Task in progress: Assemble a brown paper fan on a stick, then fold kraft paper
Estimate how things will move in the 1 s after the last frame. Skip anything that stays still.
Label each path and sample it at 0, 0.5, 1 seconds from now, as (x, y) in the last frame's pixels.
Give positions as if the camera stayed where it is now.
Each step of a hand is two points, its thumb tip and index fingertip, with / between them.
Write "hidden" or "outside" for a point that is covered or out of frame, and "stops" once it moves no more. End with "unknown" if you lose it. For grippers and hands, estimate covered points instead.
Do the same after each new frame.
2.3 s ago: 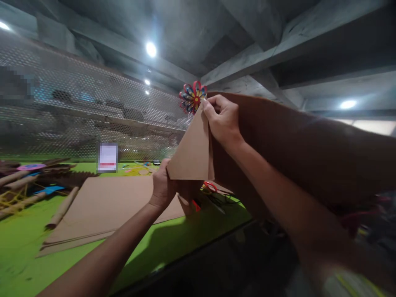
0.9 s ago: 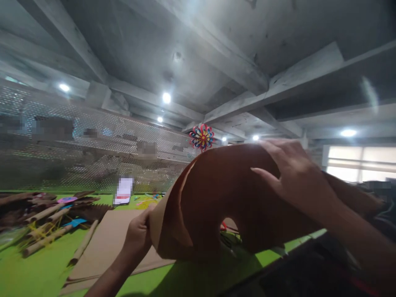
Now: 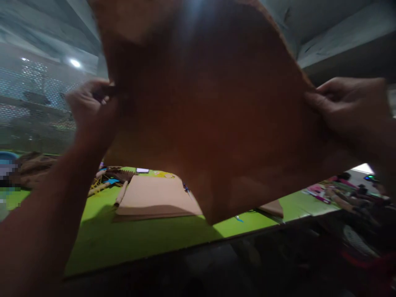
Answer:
large brown kraft paper sheet: (210, 103) (200, 99) (205, 111)
right hand: (305, 92)/(308, 97) (276, 112)/(277, 114) (265, 129)/(265, 133)

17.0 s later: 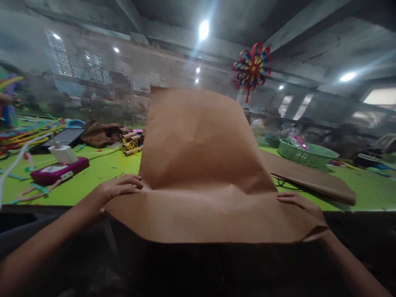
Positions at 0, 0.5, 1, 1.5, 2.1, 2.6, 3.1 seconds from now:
large brown kraft paper sheet: (204, 169) (225, 77) (222, 152) (220, 179) (210, 165) (211, 169) (212, 166)
left hand: (130, 198)/(141, 195) (141, 68)/(133, 79) (140, 166)/(145, 165) (144, 181)/(146, 179) (144, 181)/(142, 178) (137, 186)/(143, 185) (141, 187)/(140, 191)
right hand: (290, 209)/(280, 201) (328, 108)/(315, 107) unknown

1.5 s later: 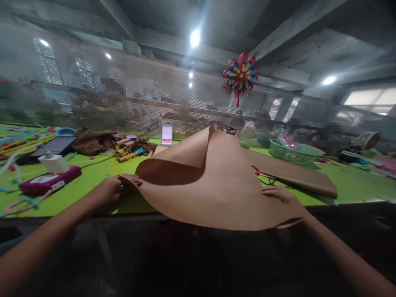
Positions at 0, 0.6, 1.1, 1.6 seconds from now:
large brown kraft paper sheet: (213, 181) (203, 168) stops
left hand: (138, 188)/(140, 185) (138, 187)/(136, 184) (131, 193)/(137, 191) (135, 193)/(134, 197)
right hand: (270, 205)/(263, 195) (272, 201)/(264, 197) (269, 198)/(265, 198) (267, 190)/(266, 198)

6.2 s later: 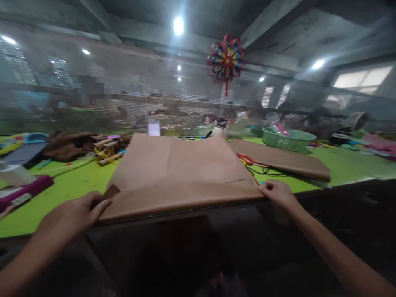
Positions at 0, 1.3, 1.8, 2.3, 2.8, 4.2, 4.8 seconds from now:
large brown kraft paper sheet: (183, 175) (182, 177) (182, 175) (184, 175) (185, 176) (178, 168) (178, 172)
left hand: (106, 200)/(102, 204) (99, 205)/(91, 214) (101, 204)/(94, 213) (101, 205)/(96, 214) (101, 206)/(95, 214) (107, 183)/(102, 192) (95, 195)/(94, 204)
right hand: (258, 186)/(264, 194) (259, 189)/(265, 195) (257, 187)/(264, 194) (257, 188)/(263, 195) (257, 189)/(263, 196) (254, 182)/(258, 189) (251, 185)/(255, 191)

